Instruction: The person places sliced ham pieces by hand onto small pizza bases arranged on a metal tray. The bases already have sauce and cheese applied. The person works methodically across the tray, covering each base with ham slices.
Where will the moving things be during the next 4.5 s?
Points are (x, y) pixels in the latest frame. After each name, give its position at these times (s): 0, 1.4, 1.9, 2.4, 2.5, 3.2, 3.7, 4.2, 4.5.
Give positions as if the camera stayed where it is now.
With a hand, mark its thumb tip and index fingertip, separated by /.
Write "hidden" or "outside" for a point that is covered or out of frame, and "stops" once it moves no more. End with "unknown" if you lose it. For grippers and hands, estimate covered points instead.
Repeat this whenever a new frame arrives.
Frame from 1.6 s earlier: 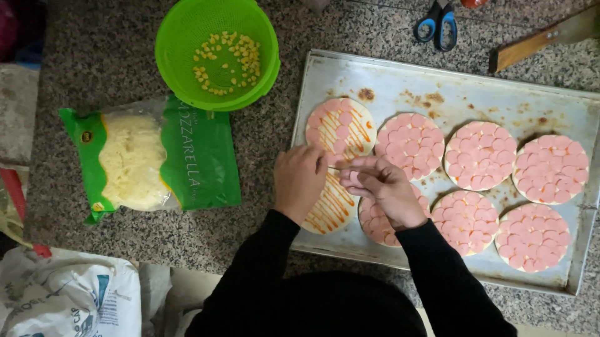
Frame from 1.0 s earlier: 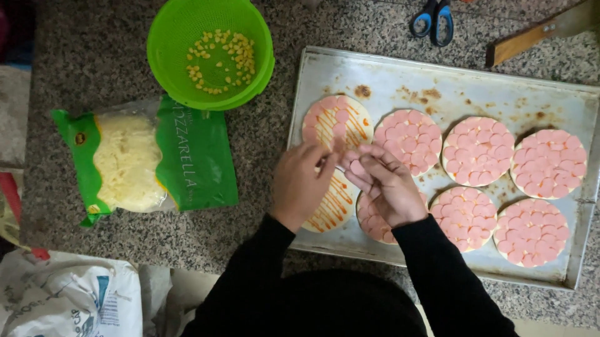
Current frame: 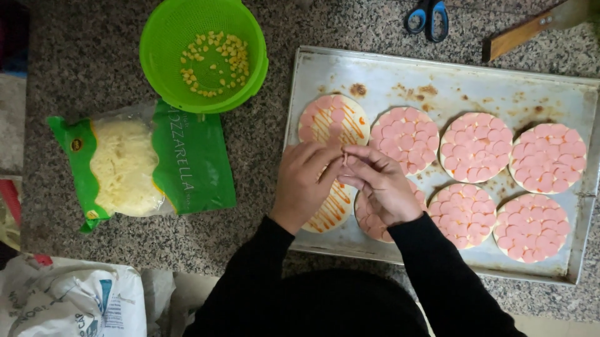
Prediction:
left hand: (342, 160)/(344, 155) (329, 111)/(317, 118) (349, 147)/(342, 150) (483, 277)/(482, 278) (520, 293)/(521, 292) outside outside outside outside
right hand: (349, 162)/(343, 150) (361, 158)/(350, 158) (378, 162)/(364, 161) (476, 190)/(446, 183) (503, 202)/(477, 196) outside outside outside outside

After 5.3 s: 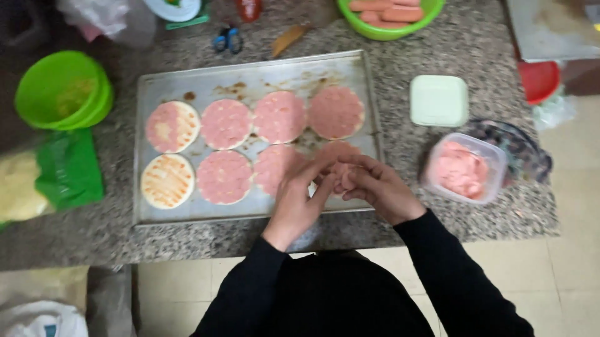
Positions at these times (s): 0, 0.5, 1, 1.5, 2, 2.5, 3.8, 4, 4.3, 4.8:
handful of ham slices: (343, 178) (234, 176) (176, 169) (173, 160) (191, 155) (172, 157) (195, 147) (197, 147) (190, 147) (177, 149)
left hand: (333, 176)/(335, 165) (220, 171)/(223, 170) (164, 168)/(168, 165) (154, 155)/(165, 155) (149, 150)/(154, 148) (151, 151)/(155, 150) (158, 122)/(156, 124) (158, 123)/(155, 128) (156, 122)/(150, 126) (163, 139)/(158, 140)
right hand: (349, 175)/(340, 160) (233, 175)/(228, 161) (173, 167)/(173, 159) (183, 152)/(179, 154) (184, 148)/(189, 149) (182, 148)/(183, 153) (193, 146)/(195, 144) (195, 146)/(196, 144) (191, 137)/(189, 139) (190, 131)/(183, 145)

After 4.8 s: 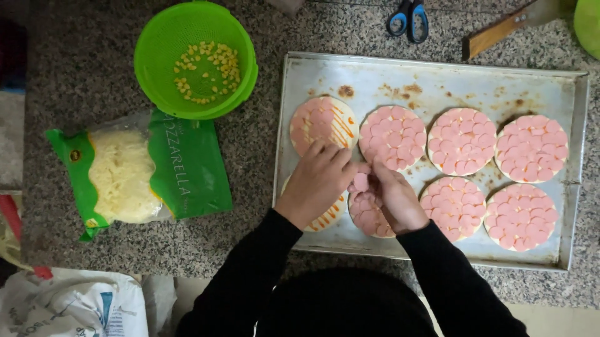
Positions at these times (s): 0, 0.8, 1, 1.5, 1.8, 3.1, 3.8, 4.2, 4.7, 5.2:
handful of ham slices: (361, 182) (352, 180) (348, 180) (357, 176) (357, 175) (351, 171) (348, 171) (349, 175) (346, 164) (342, 165)
left hand: (353, 171)/(346, 171) (345, 172)/(344, 170) (335, 169)/(329, 171) (323, 148)/(319, 148) (312, 142)/(306, 148) (312, 122)/(308, 122) (339, 158)/(337, 156) (345, 166)/(341, 162) (339, 171)/(339, 173) (340, 173)/(339, 160)
right hand: (375, 158)/(354, 170) (355, 172)/(344, 172) (352, 174)/(341, 170) (354, 179)/(348, 162) (355, 178)/(350, 162) (352, 164)/(343, 156) (355, 158)/(346, 155) (352, 162)/(342, 159) (349, 165)/(339, 154) (348, 162)/(341, 149)

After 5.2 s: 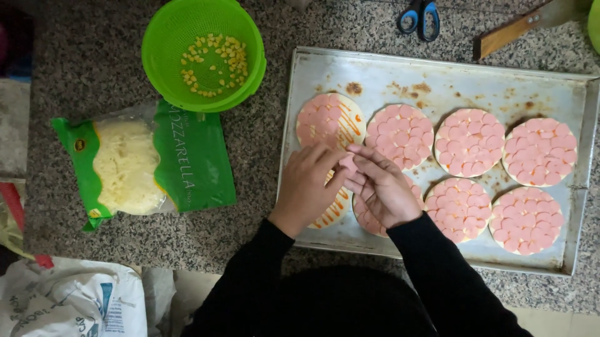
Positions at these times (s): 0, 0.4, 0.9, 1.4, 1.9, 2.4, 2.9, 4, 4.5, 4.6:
handful of ham slices: (349, 164) (350, 164) (347, 168) (352, 167) (359, 163) (359, 161) (363, 160) stops
left hand: (347, 171)/(346, 158) (341, 169)/(339, 165) (340, 167)/(339, 165) (304, 140)/(300, 141) (311, 131)/(303, 133) (349, 170)/(349, 165) (327, 133)/(323, 132) (360, 163)/(366, 152) (365, 166)/(363, 158) (364, 166)/(361, 158)
right hand: (356, 160)/(348, 147) (355, 160)/(346, 149) (354, 161)/(345, 150) (356, 162)/(347, 151) (364, 157)/(356, 149) (363, 156)/(357, 145) (368, 162)/(364, 145) (374, 155)/(361, 154) stops

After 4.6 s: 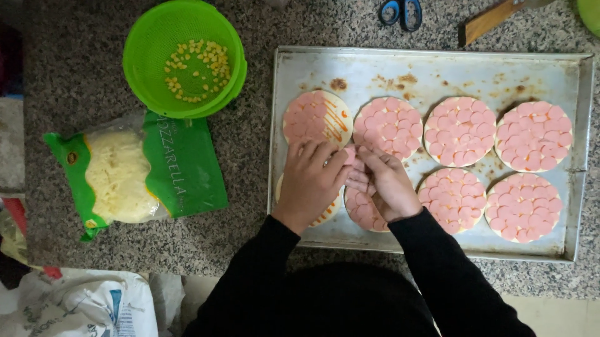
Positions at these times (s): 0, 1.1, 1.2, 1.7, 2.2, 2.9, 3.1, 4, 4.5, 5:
handful of ham slices: (351, 155) (369, 153) (373, 150) (370, 143) (367, 143) (374, 144) (373, 146) (370, 147) (376, 147) (377, 147)
left hand: (350, 163)/(346, 155) (336, 109)/(333, 109) (343, 108)/(340, 108) (333, 99)/(324, 104) (362, 147)/(361, 140) (344, 112)/(339, 114) (347, 107)/(339, 115) (359, 141)/(361, 143) (343, 119)/(336, 128) (347, 117)/(338, 130)
right hand: (362, 150)/(351, 152) (372, 149)/(370, 139) (376, 148)/(373, 139) (379, 144)/(370, 135) (374, 141)/(366, 133) (376, 147)/(374, 136) (375, 149)/(371, 141) (372, 146)/(365, 143) (379, 145)/(375, 143) (381, 145)/(377, 142)

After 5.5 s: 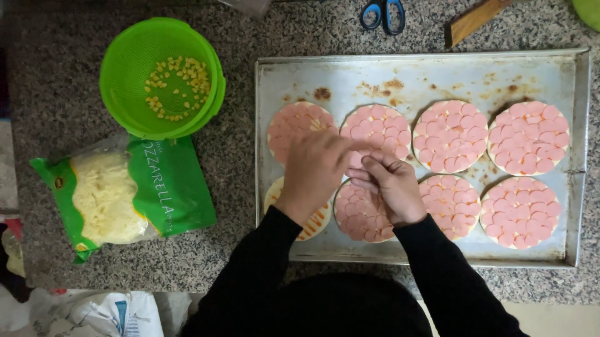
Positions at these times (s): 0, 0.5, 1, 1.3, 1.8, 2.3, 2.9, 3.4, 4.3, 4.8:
left hand: (349, 153)/(348, 150) (327, 160)/(321, 162) (329, 143)/(322, 149) (329, 140)/(320, 147) (313, 151)/(309, 153) (324, 152)/(314, 160) (311, 158)/(304, 164) (450, 262)/(454, 259) outside outside/(594, 273)
right hand: (363, 159)/(358, 155) (354, 166)/(349, 161) (360, 166)/(357, 155) (359, 163)/(354, 156) (356, 163)/(350, 159) (359, 163)/(350, 161) (363, 166)/(353, 163) (435, 196)/(417, 188) outside outside

